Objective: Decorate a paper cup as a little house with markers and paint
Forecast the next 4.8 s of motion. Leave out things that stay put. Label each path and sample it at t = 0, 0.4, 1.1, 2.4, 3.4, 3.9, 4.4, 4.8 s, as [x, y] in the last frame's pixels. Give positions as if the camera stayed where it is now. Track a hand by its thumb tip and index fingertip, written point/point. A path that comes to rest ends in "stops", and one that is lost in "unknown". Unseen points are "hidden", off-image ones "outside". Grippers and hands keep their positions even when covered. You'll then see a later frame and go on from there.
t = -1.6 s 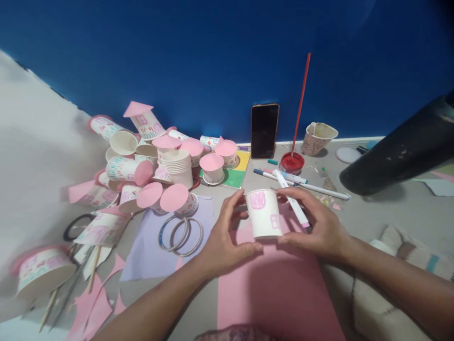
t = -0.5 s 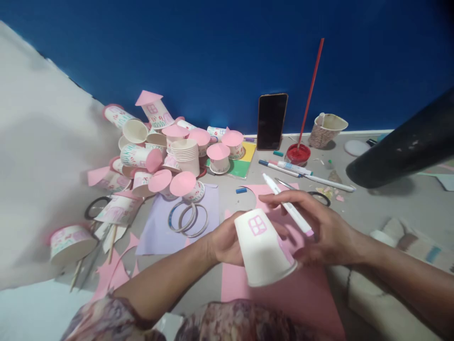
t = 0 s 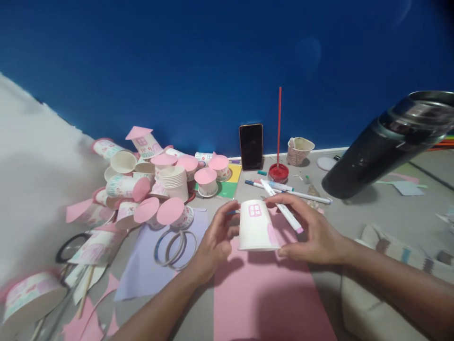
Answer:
white paper cup with pink door and window: [258, 225] [252, 230] [246, 216] [243, 223] [249, 232] stops
white marker with pink end: [282, 207] [273, 213] [273, 189] [289, 228] [289, 236] [290, 236] [293, 233] [294, 233]
left hand: [231, 240]/[242, 204] [246, 249]/[244, 205] [235, 224]/[238, 207] [237, 236]/[237, 209] [240, 249]/[248, 217] stops
right hand: [273, 254]/[267, 203] [263, 256]/[255, 209] [276, 205]/[264, 198] [278, 231]/[268, 225] [277, 234]/[266, 234] [276, 231]/[267, 232] [280, 229]/[271, 231] [281, 229]/[270, 232]

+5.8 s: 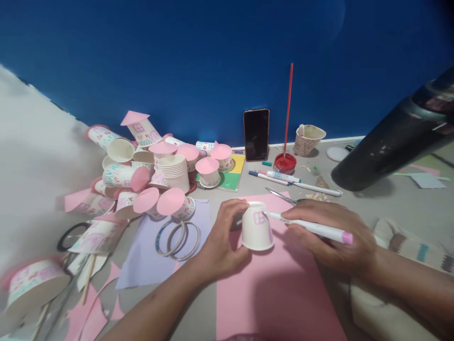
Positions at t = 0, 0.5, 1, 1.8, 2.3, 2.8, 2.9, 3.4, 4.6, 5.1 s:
white marker with pink end: [309, 226] [311, 224] [314, 229] [315, 228] [316, 226] [316, 228] [315, 227] [317, 229] [319, 235] [320, 238]
right hand: [291, 220]/[280, 224] [294, 218]/[284, 223] [297, 222]/[285, 228] [297, 222]/[285, 228] [296, 222]/[284, 226] [297, 223]/[285, 227] [296, 223]/[285, 227] [298, 224]/[287, 230] [298, 230]/[288, 232] [298, 231]/[288, 237]

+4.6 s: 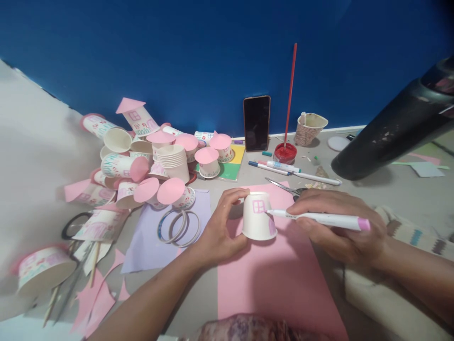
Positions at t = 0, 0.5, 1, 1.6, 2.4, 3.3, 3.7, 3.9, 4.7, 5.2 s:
white paper cup with pink door and window: [259, 217] [259, 217] [259, 217] [259, 216] [258, 217] [257, 221] [258, 220] [257, 220] [259, 217] [243, 197]
white marker with pink end: [318, 219] [318, 221] [319, 220] [319, 219] [315, 225] [310, 228] [311, 228] [317, 226] [318, 208] [263, 186]
left hand: [247, 230]/[252, 195] [246, 231]/[252, 197] [246, 232]/[253, 198] [245, 231]/[253, 197] [245, 233]/[254, 200] [249, 237]/[258, 204] [248, 236]/[257, 203] [247, 235]/[255, 203] [245, 230]/[250, 196] [237, 208]/[227, 182]

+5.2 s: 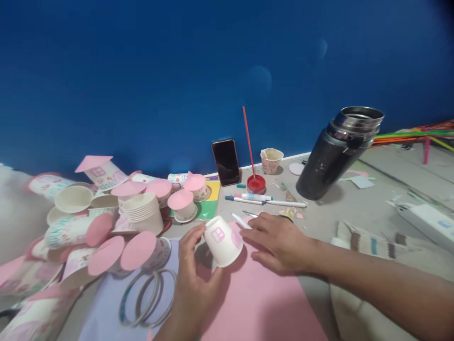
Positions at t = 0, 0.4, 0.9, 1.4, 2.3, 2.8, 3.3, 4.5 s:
white marker with pink end: [242, 223] [246, 224] [246, 224] [249, 231] [251, 234] [250, 231] [249, 231] [250, 214]
left hand: [218, 255]/[204, 229] [225, 251]/[198, 226] [216, 249]/[198, 223] [218, 265]/[207, 226] [223, 255]/[203, 227] [222, 261]/[205, 228] [221, 261]/[205, 226] [214, 250]/[204, 232]
right hand: [253, 253]/[242, 237] [253, 248]/[251, 237] [255, 229]/[264, 237] [251, 246]/[247, 226] [253, 261]/[269, 263] [252, 246]/[266, 249] [253, 245]/[267, 250] [256, 225]/[250, 216]

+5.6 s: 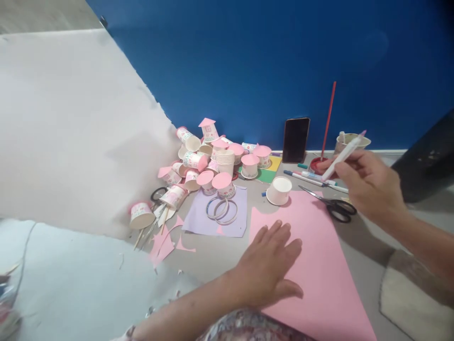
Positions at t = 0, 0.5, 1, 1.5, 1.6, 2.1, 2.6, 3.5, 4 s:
white paper cup with pink door and window: [279, 191] [279, 191] [279, 191] [279, 191] [279, 191] [279, 191] [279, 191] [296, 187] [296, 181]
white marker with pink end: [344, 156] [307, 170] [285, 177] [299, 170] [300, 183] [297, 196] [292, 199] [381, 210] hidden
blue marker cap: [264, 194] [264, 194] [265, 193] [269, 184] [271, 186] [279, 189] [282, 193] [365, 199] hidden
left hand: [310, 308]/[304, 247] [257, 196]/[260, 192] [262, 195]/[263, 196] [267, 190]/[264, 191] [271, 192]/[266, 191] [278, 196]/[271, 193] [277, 197]/[270, 194] [290, 202]/[301, 176] [291, 199]/[296, 175]
right hand: [333, 160]/[328, 163] [302, 181]/[303, 182] [281, 183]/[289, 174] [295, 179]/[299, 176] [302, 183]/[300, 188] [303, 198]/[297, 196] [294, 203]/[297, 208] [364, 204]/[367, 206] [332, 181]/[332, 183]

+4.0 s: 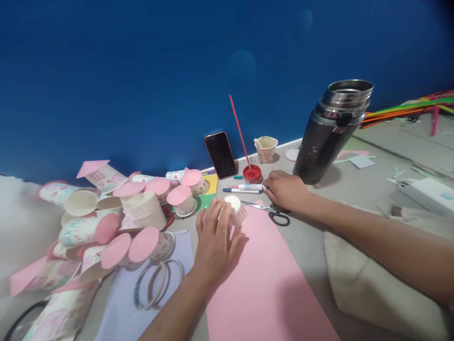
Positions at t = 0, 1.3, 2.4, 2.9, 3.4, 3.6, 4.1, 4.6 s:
white paper cup with pink door and window: [235, 210] [233, 214] [230, 201] [241, 227] [222, 242] [200, 236] [198, 242] [199, 248]
white marker with green end: [251, 188] [281, 231] [283, 180] [268, 209] [267, 216] [263, 181] [230, 186] [249, 225]
left hand: [238, 230]/[231, 206] [243, 250]/[246, 270] [222, 213]/[222, 189] [239, 247]/[225, 204] [231, 258]/[223, 210] [218, 248]/[206, 209] [218, 247]/[205, 214] [219, 251]/[208, 218]
right hand: [266, 189]/[268, 190] [258, 235]/[259, 251] [261, 185]/[265, 187] [261, 248]/[243, 197] [254, 241]/[240, 197] [245, 196]/[231, 199] [210, 180]/[214, 192] [231, 239]/[237, 240]

